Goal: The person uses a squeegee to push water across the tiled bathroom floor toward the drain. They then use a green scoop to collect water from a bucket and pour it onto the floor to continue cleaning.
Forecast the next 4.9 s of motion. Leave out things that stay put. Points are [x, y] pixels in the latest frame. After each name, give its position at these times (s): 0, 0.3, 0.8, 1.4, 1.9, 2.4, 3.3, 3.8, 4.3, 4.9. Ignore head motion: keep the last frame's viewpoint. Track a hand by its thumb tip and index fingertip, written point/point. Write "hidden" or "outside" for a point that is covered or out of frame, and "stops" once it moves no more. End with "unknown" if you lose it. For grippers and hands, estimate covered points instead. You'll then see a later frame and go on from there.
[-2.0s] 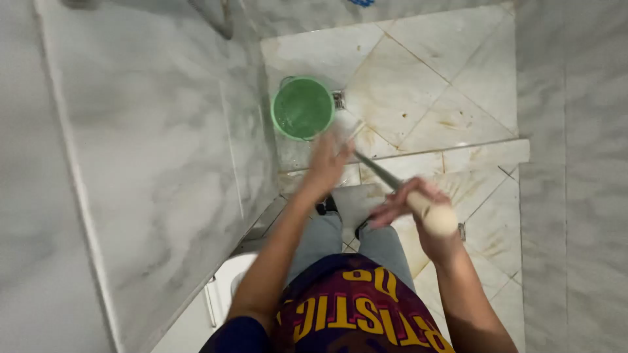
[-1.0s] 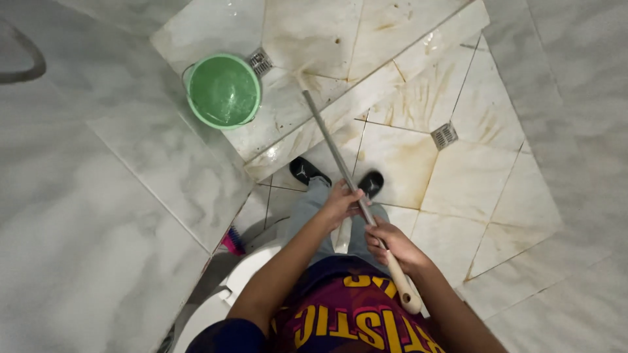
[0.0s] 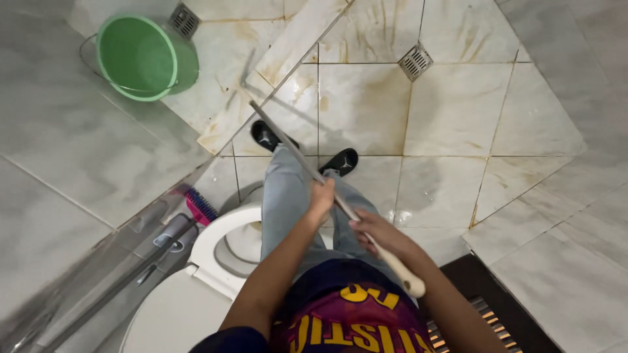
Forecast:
long-handled floor squeegee: [316, 176] [363, 165] [287, 176] [295, 182] [345, 158] [332, 152] [339, 148] [327, 167] [357, 171] [346, 172]
left hand: [333, 181]/[319, 182] [387, 179]/[365, 176] [306, 176]/[305, 178] [311, 174]/[318, 176] [373, 151]/[370, 153] [352, 146]/[344, 151] [354, 146]/[341, 152] [346, 175]/[342, 176] [376, 180]/[368, 178] [365, 177]/[353, 176]
right hand: [352, 223]/[347, 210] [403, 231]/[402, 210] [326, 212]/[320, 197] [327, 201]/[315, 193] [400, 195]/[389, 172] [374, 175]/[360, 163] [380, 172]/[367, 164] [381, 212]/[363, 194] [396, 229]/[385, 209] [391, 220]/[379, 205]

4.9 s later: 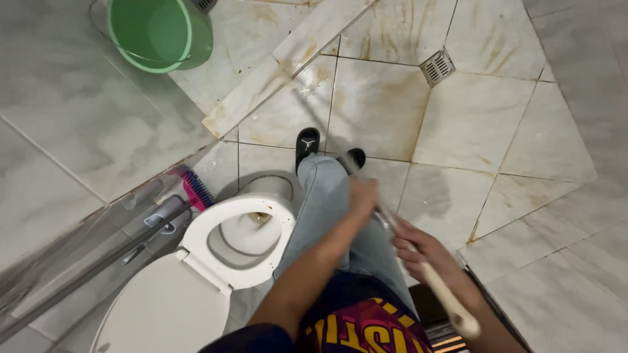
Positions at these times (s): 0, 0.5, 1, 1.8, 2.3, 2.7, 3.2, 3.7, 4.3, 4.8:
long-handled floor squeegee: [355, 175] [349, 201] [317, 199] [293, 213] [431, 175] [399, 202] [447, 148] [440, 174] [485, 220] [422, 261]
left hand: [372, 182]/[359, 179] [363, 212]/[355, 210] [334, 203]/[329, 205] [292, 203]/[298, 206] [419, 164]/[406, 160] [371, 188]/[373, 191] [435, 142]/[414, 133] [429, 172]/[406, 157] [486, 236]/[466, 210] [439, 289]/[424, 260]
right hand: [400, 231]/[388, 214] [393, 263]/[380, 247] [352, 218]/[351, 225] [340, 261]/[353, 270] [518, 246]/[532, 256] [489, 261]/[498, 270] [532, 229]/[541, 238] [514, 242]/[515, 246] [528, 329]/[528, 332] outside/[424, 350]

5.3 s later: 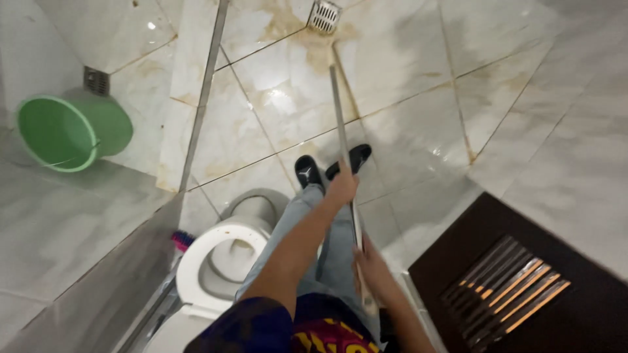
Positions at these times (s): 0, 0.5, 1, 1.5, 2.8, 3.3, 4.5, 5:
long-handled floor squeegee: [346, 167] [331, 196] [354, 211] [330, 146] [361, 192] [496, 177] [401, 106] [451, 142]
left hand: [352, 178]/[338, 158] [343, 211]/[330, 191] [360, 209]/[345, 190] [333, 154]/[326, 152] [367, 199]/[362, 195] [511, 219]/[481, 207] [339, 132]/[335, 110] [418, 141]/[422, 130]
right hand: [356, 249]/[359, 233] [343, 242]/[345, 226] [359, 243]/[356, 227] [334, 194]/[334, 181] [378, 232]/[378, 219] [474, 190]/[472, 184] [379, 105]/[385, 111] [416, 138]/[420, 147]

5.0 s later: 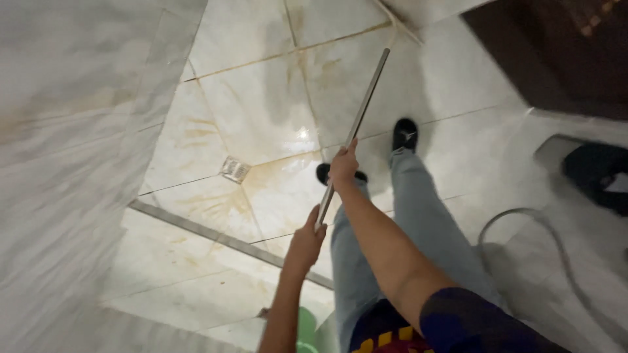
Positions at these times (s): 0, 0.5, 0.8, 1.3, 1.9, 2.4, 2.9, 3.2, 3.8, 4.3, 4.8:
long-handled floor squeegee: [352, 137] [350, 157] [339, 146] [344, 132] [345, 143] [346, 130] [348, 130] [351, 135] [358, 144] stops
left hand: [328, 230]/[323, 207] [328, 256]/[322, 233] [314, 246]/[306, 225] [327, 238]/[318, 215] [310, 246]/[302, 233] [319, 226]/[325, 220] [332, 220]/[341, 223] [342, 224]/[342, 238] [350, 225]/[351, 240] [352, 251]/[350, 251] [350, 242]/[337, 237]
right hand: [345, 151]/[357, 141] [341, 174]/[352, 161] [331, 166]/[343, 153] [340, 154]/[351, 140] [339, 162]/[350, 150] [343, 132]/[356, 121] [345, 128]/[353, 125] [349, 137]/[357, 135] [356, 146]/[363, 144] [355, 149]/[364, 146] [354, 140]/[362, 139]

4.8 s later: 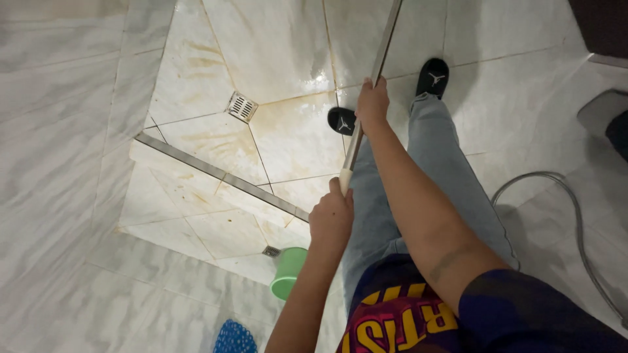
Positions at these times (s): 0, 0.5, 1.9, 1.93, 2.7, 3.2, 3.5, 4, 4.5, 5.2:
long-handled floor squeegee: [376, 78] [374, 78] [345, 74] [341, 75] [300, 102] [333, 59] [293, 111] [287, 18] [265, 92] [244, 123]
left hand: [351, 192]/[338, 185] [349, 178]/[360, 182] [299, 194]/[299, 175] [294, 205]/[293, 185] [285, 237]/[287, 221] [297, 202]/[299, 182] [290, 254]/[284, 230] [272, 86]/[261, 63] [255, 174]/[248, 165] [249, 191]/[237, 177]
right hand: [370, 77]/[379, 76] [366, 82]/[375, 79] [339, 89]/[356, 68] [332, 97]/[347, 78] [292, 122]/[310, 98] [334, 74]/[331, 71] [290, 132]/[304, 105] [276, 33]/outside [257, 129]/[280, 95] [248, 137]/[255, 138]

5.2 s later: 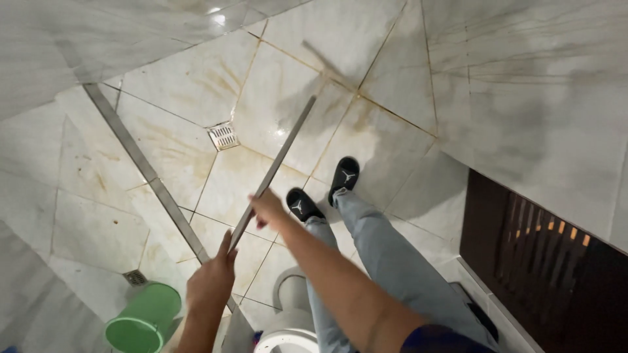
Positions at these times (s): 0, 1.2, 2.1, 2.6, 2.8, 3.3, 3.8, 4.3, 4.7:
long-handled floor squeegee: [263, 186] [295, 197] [286, 217] [244, 247] [252, 245] [275, 232] [305, 226] [283, 241] [300, 228]
left hand: [237, 252]/[229, 230] [268, 238]/[273, 227] [253, 263]/[259, 244] [210, 300]/[211, 284] [214, 302]/[219, 283] [237, 282]/[239, 268] [270, 266]/[272, 254] [252, 291]/[253, 277] [264, 278]/[266, 264]
right hand: [253, 195]/[257, 198] [291, 208]/[298, 201] [286, 215]/[294, 214] [239, 250]/[243, 251] [244, 249]/[258, 246] [267, 245]/[274, 242] [293, 225]/[306, 219] [273, 241]/[288, 234] [296, 224]/[310, 220]

